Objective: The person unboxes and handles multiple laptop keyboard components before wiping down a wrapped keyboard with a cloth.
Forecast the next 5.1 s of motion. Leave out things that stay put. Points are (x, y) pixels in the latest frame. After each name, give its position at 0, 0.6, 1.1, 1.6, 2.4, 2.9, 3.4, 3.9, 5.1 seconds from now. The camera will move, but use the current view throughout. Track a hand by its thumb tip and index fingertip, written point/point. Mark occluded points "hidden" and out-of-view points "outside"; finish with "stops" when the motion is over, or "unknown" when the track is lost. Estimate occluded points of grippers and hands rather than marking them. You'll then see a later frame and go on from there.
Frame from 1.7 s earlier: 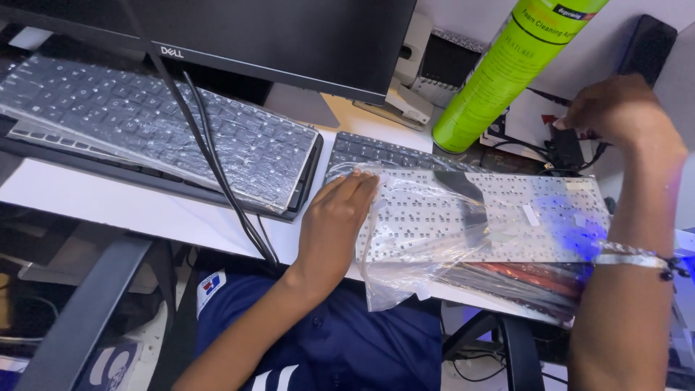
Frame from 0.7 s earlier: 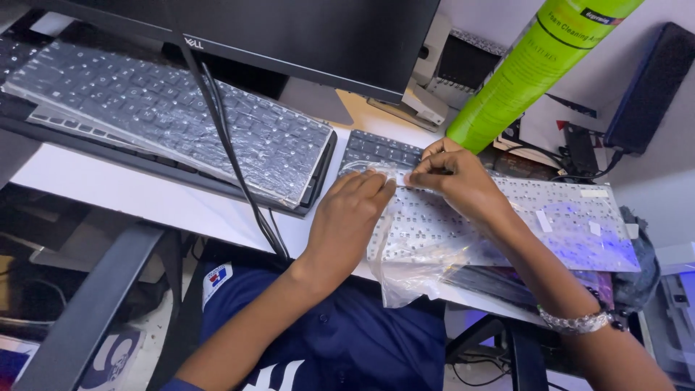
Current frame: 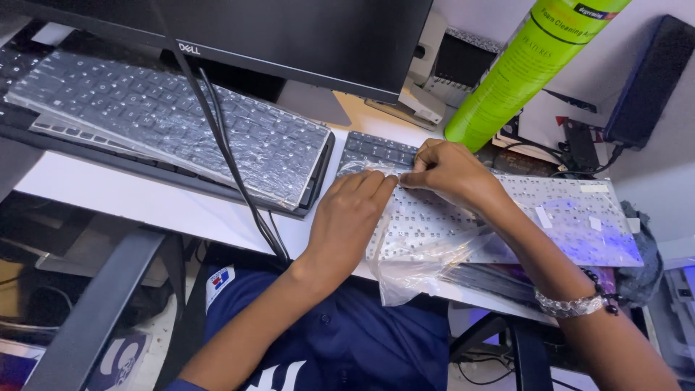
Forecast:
silver laptop keyboard in clear plastic wrap: (508, 217) (502, 221) (502, 220) (502, 220) (496, 222) stops
right hand: (407, 184)/(416, 186) (422, 179)/(430, 184) (634, 84)/(633, 97) (568, 127)/(556, 111) (557, 124)/(548, 122) (559, 127)/(550, 112) (539, 131)/(542, 112) (546, 123)/(548, 120) (535, 137)/(541, 129)

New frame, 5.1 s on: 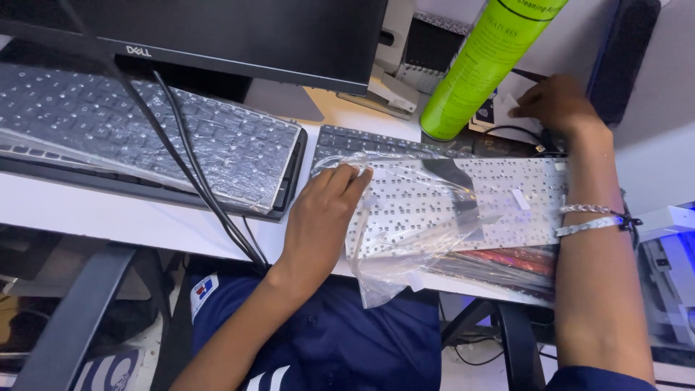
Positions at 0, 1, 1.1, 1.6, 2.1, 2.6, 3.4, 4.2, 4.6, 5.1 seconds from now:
silver laptop keyboard in clear plastic wrap: (472, 204) (473, 204) (473, 204) (473, 204) (473, 203) (473, 203) (466, 205) (477, 198) (479, 197) (483, 195)
small white tape strip: hidden hidden hidden hidden hidden (522, 99) (424, 166) (375, 203) stops
left hand: (339, 200)/(368, 171) (338, 199)/(368, 171) (338, 198)/(368, 170) (337, 198)/(368, 171) (337, 199)/(368, 170) (335, 198)/(368, 169) (363, 206)/(362, 197) (368, 206)/(361, 200) (364, 208)/(368, 202) (334, 221)/(375, 208)
right hand: (511, 115)/(516, 107) (519, 113)/(515, 106) (517, 112)/(516, 106) (518, 108)/(519, 104) (521, 112)/(518, 106) (535, 98)/(527, 95) (439, 176)/(441, 172) (388, 210)/(382, 206) (396, 213)/(386, 215) (414, 212)/(393, 203)

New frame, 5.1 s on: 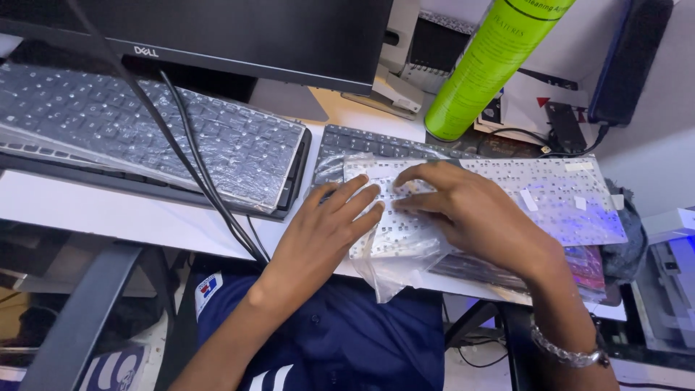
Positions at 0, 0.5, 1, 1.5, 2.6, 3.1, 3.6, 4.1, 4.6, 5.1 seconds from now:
silver laptop keyboard in clear plastic wrap: (486, 198) (476, 207) (472, 206) (473, 208) (458, 205) (470, 204) (468, 203) (471, 203) (469, 202) (477, 204)
small white tape strip: hidden hidden hidden hidden (452, 189) (385, 244) (383, 246) (389, 245) hidden hidden
left hand: (337, 222)/(378, 210) (339, 222)/(372, 219) (333, 232)/(373, 214) (356, 284)/(372, 240) (368, 255)/(377, 255) (372, 255)/(376, 258) (375, 254)/(373, 255) (371, 251)/(380, 251) (372, 255)/(397, 247) (385, 264)/(396, 260)
right hand: (417, 214)/(396, 205) (539, 125)/(546, 118) (540, 127)/(553, 132) (544, 128)/(552, 131) (471, 205)/(477, 199) (403, 262)/(393, 245) (402, 270)/(392, 252) (422, 259)/(397, 247) (435, 278)/(418, 240) (417, 263)/(406, 246)

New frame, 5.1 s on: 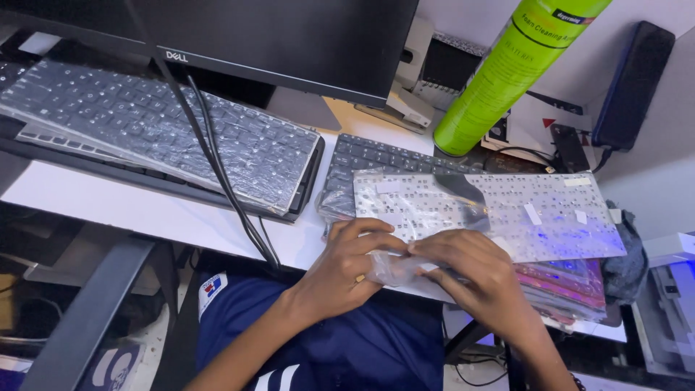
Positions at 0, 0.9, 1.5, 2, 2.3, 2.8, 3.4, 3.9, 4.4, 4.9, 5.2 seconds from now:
silver laptop keyboard in clear plastic wrap: (485, 216) (497, 221) (505, 217) (508, 218) (509, 219) stops
left hand: (393, 270)/(404, 266) (384, 272)/(383, 258) (408, 275)/(395, 259) (410, 301)/(394, 285) (396, 308)/(409, 300) (399, 302)/(401, 305) (382, 275)/(411, 306) (401, 317)/(390, 275) (400, 277)/(392, 287) (432, 318)/(403, 281) (414, 309)/(381, 279)
right hand: (426, 270)/(415, 252) (427, 273)/(428, 270) (432, 279)/(430, 271) (441, 274)/(432, 275) (418, 313)/(421, 274) (413, 316)/(425, 308) (412, 320)/(423, 312) (424, 317)/(429, 311) (428, 329)/(437, 272) (435, 295)/(436, 275) (428, 305)/(427, 286)

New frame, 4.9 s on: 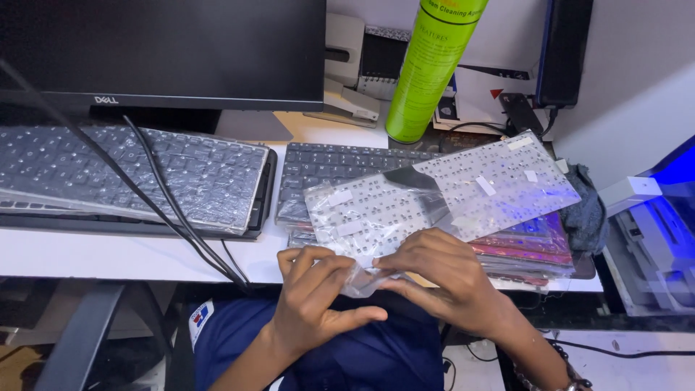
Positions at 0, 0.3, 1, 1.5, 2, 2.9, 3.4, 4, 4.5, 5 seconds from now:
left hand: (385, 308)/(357, 277) (373, 302)/(328, 280) (342, 300)/(339, 297) (334, 300)/(342, 295) (355, 305)/(354, 296) (377, 298)/(360, 283) (373, 283)/(363, 284) (383, 286)/(365, 279) (370, 255)/(357, 268) (362, 238)/(348, 255)
right hand: (382, 285)/(380, 266) (374, 297)/(372, 278) (370, 296)/(360, 294) (370, 302)/(363, 292) (370, 304)/(363, 299) (373, 281)/(372, 250) (413, 267)/(408, 230) (423, 274)/(428, 265) (362, 311)/(369, 296) (370, 264)/(364, 254)

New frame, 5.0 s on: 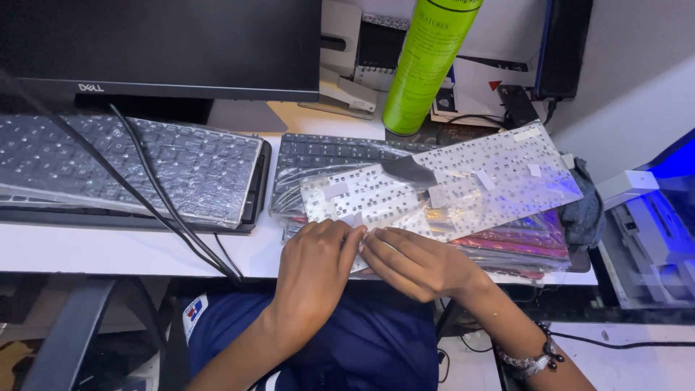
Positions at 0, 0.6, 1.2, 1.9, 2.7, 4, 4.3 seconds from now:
left hand: (360, 231)/(346, 249) (356, 238)/(349, 232) (352, 220)/(346, 222) (349, 200)/(342, 205) (322, 197)/(331, 185) (337, 229)/(357, 209) (337, 229)/(357, 210)
right hand: (369, 258)/(364, 248) (367, 251)/(361, 244) (360, 249)/(355, 230) (360, 241)/(354, 225) (356, 245)/(349, 225) (397, 261)/(419, 198) (394, 262)/(417, 195)

